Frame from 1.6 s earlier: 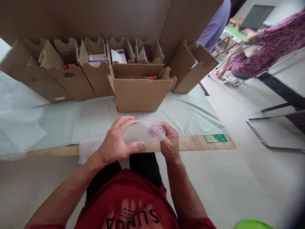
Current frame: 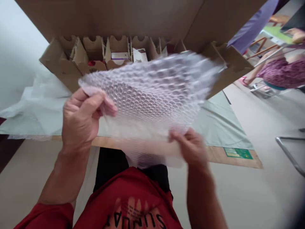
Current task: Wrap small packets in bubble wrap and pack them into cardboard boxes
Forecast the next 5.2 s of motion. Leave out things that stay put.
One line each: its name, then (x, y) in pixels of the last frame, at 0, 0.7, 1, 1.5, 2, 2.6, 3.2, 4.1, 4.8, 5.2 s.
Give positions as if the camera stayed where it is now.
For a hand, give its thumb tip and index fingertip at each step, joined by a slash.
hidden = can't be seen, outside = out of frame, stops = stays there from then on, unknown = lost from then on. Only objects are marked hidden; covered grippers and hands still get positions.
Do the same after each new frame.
bubble wrap sheet: (145, 105) (133, 132) (133, 132) (133, 132) (133, 132) (133, 132) (134, 133) (135, 134) (139, 135) (139, 135)
left hand: (108, 98)/(109, 102) (96, 138)/(87, 128) (130, 131)/(133, 122) (111, 124)/(107, 110) unknown
right hand: (171, 134)/(169, 135) (169, 126)/(167, 123) (137, 133)/(134, 123) (177, 135)/(182, 123) (185, 143)/(190, 133) (174, 159)/(178, 146) (168, 154)/(162, 151) (173, 141)/(173, 148) (174, 140)/(180, 133) (147, 142)/(148, 132)

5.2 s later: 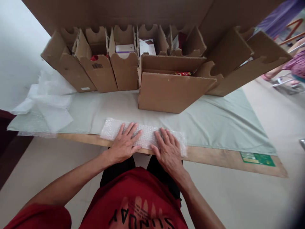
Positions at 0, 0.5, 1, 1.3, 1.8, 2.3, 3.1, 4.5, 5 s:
bubble wrap sheet: (144, 135) (146, 137) (145, 136) (132, 129) (127, 127) (125, 125) (128, 117) (125, 115) (123, 121)
left hand: (140, 144)/(142, 130) (107, 127)/(105, 122) (107, 120)/(106, 121) (116, 89)/(116, 90) (112, 132)/(125, 124) (118, 143)/(127, 138) (119, 127)/(118, 121) (120, 138)/(124, 128) (117, 133)/(119, 131)
right hand: (153, 142)/(154, 132) (185, 142)/(187, 134) (180, 142)/(182, 143) (150, 159)/(153, 140) (136, 162)/(134, 150) (148, 161)/(153, 138) (134, 126)/(134, 124) (133, 133)/(128, 132) (134, 129)/(132, 124)

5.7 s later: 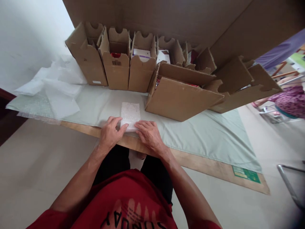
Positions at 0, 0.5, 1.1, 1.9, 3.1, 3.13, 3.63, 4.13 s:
bubble wrap sheet: (130, 117) (132, 122) (132, 122) (145, 143) (214, 91) (212, 92) (192, 102) hidden
left hand: (125, 125)/(123, 119) (124, 121)/(123, 118) (125, 117)/(123, 114) (144, 146)/(147, 144) (171, 101)/(176, 104) (171, 101)/(176, 104) (173, 94)/(182, 93) (165, 98)/(155, 83)
right hand: (137, 131)/(132, 127) (136, 123)/(136, 117) (130, 118)/(131, 115) (154, 145)/(153, 126) (239, 82)/(224, 83) unknown

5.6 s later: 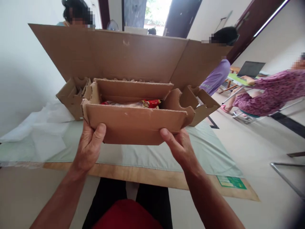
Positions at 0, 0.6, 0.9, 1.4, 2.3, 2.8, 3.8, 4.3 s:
cardboard box with red and gold snack packet: (136, 114) (194, 140) (185, 133) (186, 125) (181, 105) (178, 102) stops
cardboard box with dark red and white packet: (160, 96) (160, 96) (160, 96) (160, 96) (160, 96) (160, 96) (180, 143) (173, 136)
right hand: (163, 129)/(157, 121) (193, 162)/(206, 155) (188, 160)/(206, 152) (184, 145)/(189, 141) (178, 125)/(183, 120) (178, 123)/(179, 119) (214, 162)/(215, 154) (178, 154)/(180, 149)

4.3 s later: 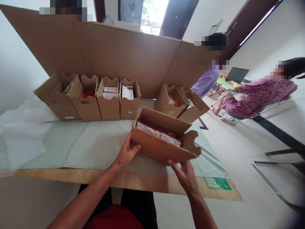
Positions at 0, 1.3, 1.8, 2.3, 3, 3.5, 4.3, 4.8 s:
cardboard box with dark red and white packet: (163, 138) (139, 118) stops
bubble wrap sheet: hidden outside outside outside (110, 152) (110, 154) (117, 158) (128, 158)
left hand: (141, 144)/(138, 131) (74, 159)/(79, 147) outside outside (114, 170)/(115, 173) (115, 170)/(115, 169) (87, 161)/(86, 162) (85, 166)/(83, 164)
right hand: (168, 157)/(171, 151) (97, 162)/(95, 158) unknown

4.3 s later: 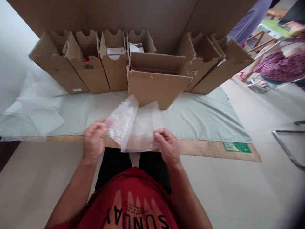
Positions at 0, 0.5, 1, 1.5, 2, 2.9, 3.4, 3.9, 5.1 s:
bubble wrap sheet: (134, 125) (144, 127) (143, 130) (143, 130) (143, 130) (149, 128) (147, 127) stops
left hand: (106, 128)/(105, 129) (104, 134)/(102, 133) (137, 127)/(139, 117) (144, 129)/(145, 117) (131, 149)/(136, 134) (115, 127)/(113, 129) (118, 120)/(115, 122) (120, 120)/(115, 111) (120, 133)/(120, 122)
right hand: (155, 133)/(155, 134) (190, 137)/(194, 132) (148, 134)/(149, 123) (154, 131)/(152, 120) (171, 153)/(171, 138) (188, 137)/(187, 139) (183, 134)/(183, 135) (183, 134)/(183, 131) (173, 144)/(172, 134)

